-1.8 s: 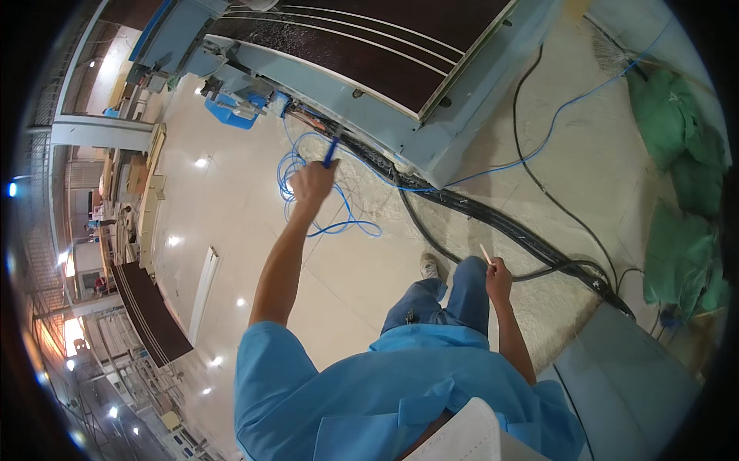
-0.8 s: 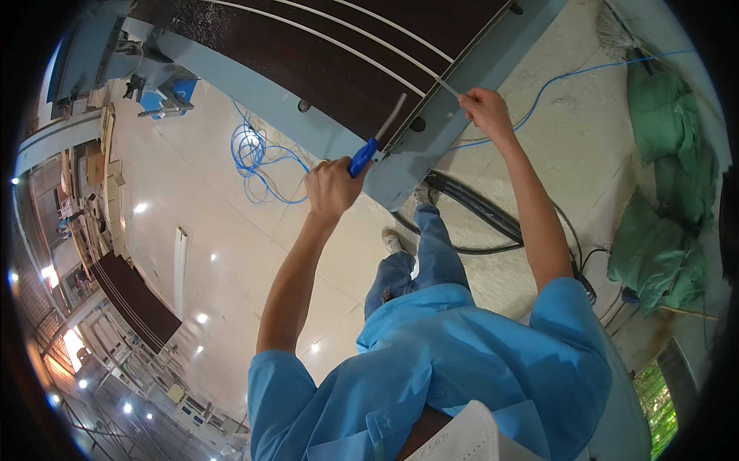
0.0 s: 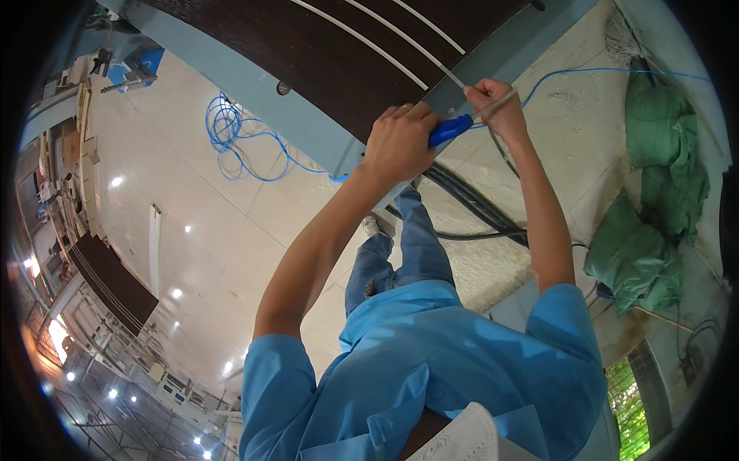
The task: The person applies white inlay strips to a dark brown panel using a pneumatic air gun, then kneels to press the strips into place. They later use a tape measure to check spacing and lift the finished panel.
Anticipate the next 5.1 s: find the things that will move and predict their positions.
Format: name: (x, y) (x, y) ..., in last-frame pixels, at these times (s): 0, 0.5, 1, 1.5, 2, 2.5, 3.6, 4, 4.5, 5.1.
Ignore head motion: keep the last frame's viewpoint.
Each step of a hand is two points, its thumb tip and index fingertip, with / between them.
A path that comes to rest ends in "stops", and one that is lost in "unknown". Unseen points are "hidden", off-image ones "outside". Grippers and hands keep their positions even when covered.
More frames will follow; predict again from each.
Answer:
blue pneumatic air gun: (450, 129) (455, 116) (446, 103) (427, 85) (354, 27) hidden (311, 19) stops
thin silvery inlay strip: (480, 109) (481, 115) (474, 105) (474, 97) (479, 105) (480, 99) (473, 93) (470, 91) (470, 92) (473, 97)
left hand: (428, 141)/(439, 123) (430, 124)/(453, 78) (427, 116)/(442, 70) (422, 106)/(432, 61) (368, 43)/(357, 20) (329, 12)/outside (418, 71)/(426, 49) (417, 74)/(422, 51) (415, 75)/(422, 51) (416, 82)/(429, 59)
right hand: (464, 88)/(473, 102) (462, 88)/(474, 105) (459, 85)/(466, 100) (451, 74)/(458, 88) (439, 65)/(453, 81) (442, 62)/(454, 78) (442, 62)/(454, 78) (449, 68)/(458, 87) (454, 76)/(463, 91) (462, 86)/(472, 102)

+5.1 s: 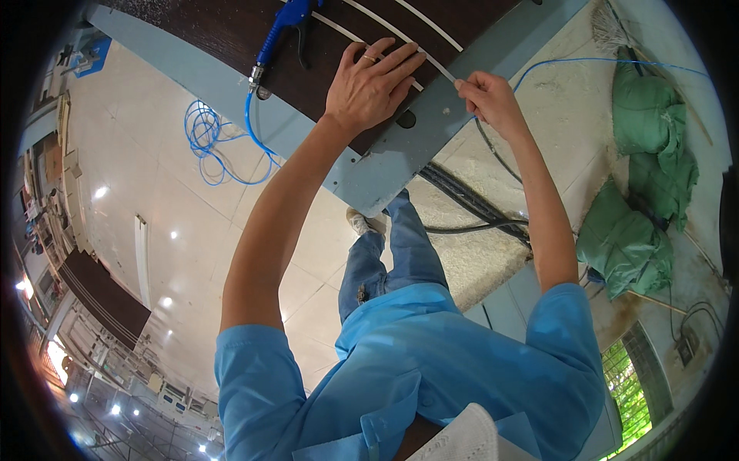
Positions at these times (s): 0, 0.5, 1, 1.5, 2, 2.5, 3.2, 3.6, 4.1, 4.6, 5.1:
thin silvery inlay strip: (468, 95) (470, 97) (482, 108) (487, 110) (485, 106) (471, 94) (467, 94) (475, 96) (484, 96) (488, 100) (477, 105)
left hand: (408, 80)/(422, 56) (405, 76)/(420, 53) (433, 115)/(449, 89) (435, 105)/(444, 75) (433, 100)/(435, 68) (400, 72)/(418, 51) (384, 60)/(403, 40) (452, 155)/(464, 137) (451, 94)/(437, 61) (454, 122)/(453, 86) (448, 111)/(451, 79)
right hand: (456, 83)/(467, 100) (462, 86)/(457, 91) (473, 104)/(472, 100) (470, 99)/(471, 96) (469, 96)/(470, 96) (455, 83)/(456, 84) (440, 72)/(446, 78) (447, 71)/(457, 80) (457, 70)/(465, 78) (483, 95)/(479, 99) (473, 100)/(470, 110)

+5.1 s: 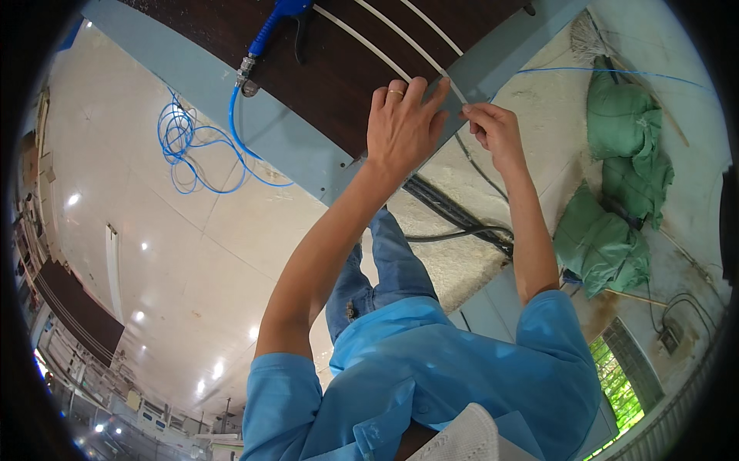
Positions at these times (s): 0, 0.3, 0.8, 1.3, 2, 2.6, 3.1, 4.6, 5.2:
thin silvery inlay strip: (469, 111) (468, 109) (467, 107) (463, 100) (461, 94) (471, 103) (479, 97) (488, 98) (484, 87)
left hand: (441, 116)/(447, 83) (440, 112)/(444, 82) (442, 110)/(443, 79) (442, 98)/(434, 66) (409, 64)/(413, 48) (418, 45)/(392, 22) (403, 97)/(379, 72) (408, 57)/(417, 39) (416, 51)/(425, 28)
right hand: (466, 106)/(461, 116) (467, 104)/(464, 117) (466, 103)/(466, 117) (460, 95)/(462, 110) (439, 77)/(446, 95) (437, 65)/(445, 85) (440, 54)/(456, 74) (466, 61)/(466, 70) (461, 56)/(466, 68)

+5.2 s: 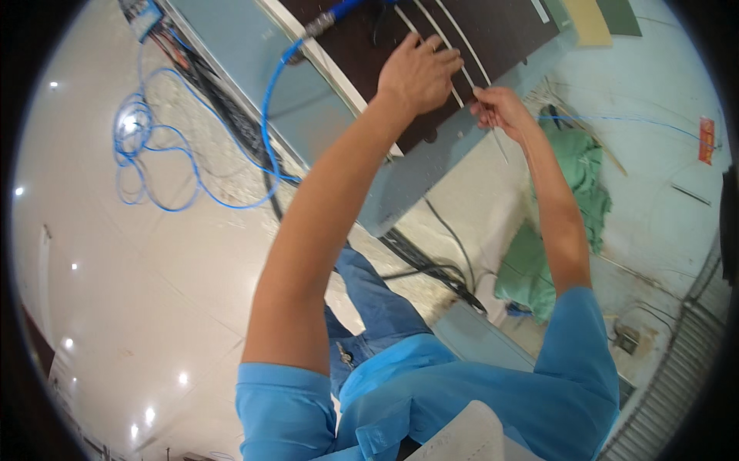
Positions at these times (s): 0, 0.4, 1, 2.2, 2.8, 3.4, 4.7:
blue pneumatic air gun: (352, 6) outside (178, 228) (182, 211) (220, 375) (90, 369) hidden
thin silvery inlay strip: (487, 119) (477, 102) (379, 271) (344, 340) (301, 377) (141, 397) (58, 359)
left hand: (448, 75)/(458, 58) (336, 18)/outside (217, 244)/(213, 239) (180, 211)/(153, 199) (233, 378)/(229, 374) (87, 359)/(98, 352) (93, 399)/(94, 394)
right hand: (473, 89)/(473, 101) (477, 100)/(474, 114) (369, 273)/(376, 278) (339, 326)/(335, 319) (298, 377)/(294, 374) (131, 396)/(127, 384) (57, 363)/(61, 359)

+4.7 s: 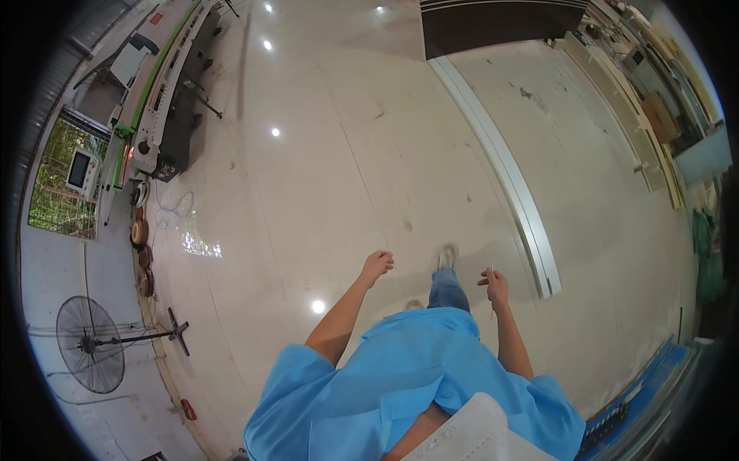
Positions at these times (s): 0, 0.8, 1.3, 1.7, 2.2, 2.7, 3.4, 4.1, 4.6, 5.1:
thin silvery inlay strip: (491, 284) (423, 117) (388, 73) (416, 52) (437, 39) (438, 55) (439, 50) (432, 54) (434, 54) (439, 52)
left hand: (388, 254)/(389, 257) (368, 139)/(359, 146) (344, 77)/(340, 84) (378, 45)/(377, 50) (425, 56)/(426, 60) (435, 67)/(435, 68) (437, 51)/(440, 53) (433, 47)/(440, 46) (431, 31)/(437, 25) (429, 14)/(433, 6)
right hand: (488, 268)/(482, 275) (415, 118)/(425, 126) (381, 69)/(386, 78) (412, 47)/(413, 52) (432, 35)/(438, 38) (438, 53)/(435, 54) (438, 47)/(445, 49) stops

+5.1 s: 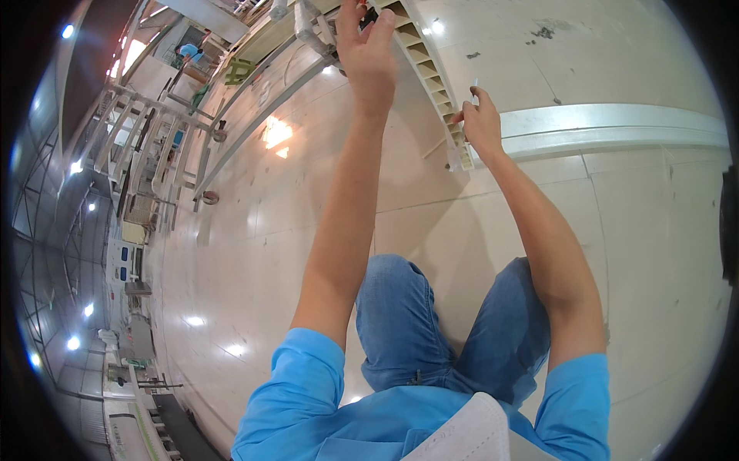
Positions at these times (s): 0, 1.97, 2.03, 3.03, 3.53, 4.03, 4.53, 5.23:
thin silvery inlay strip: (473, 113) (471, 78) (470, 75) (462, 57) (454, 64) (443, 65) stops
left hand: (384, 16)/outside (410, 29)/(411, 15) (413, 27)/(413, 13) (434, 21)/(421, 5) (431, 22)/(422, 7) (419, 23)/(413, 8) (417, 27)/(412, 10) (422, 31)/(414, 6)
right hand: (468, 105)/(472, 91) (460, 69)/(466, 72) (457, 68)/(464, 72) (457, 57)/(464, 56) (450, 62)/(454, 52) (442, 59)/(443, 53) (446, 56)/(447, 53) (441, 62)/(443, 60)

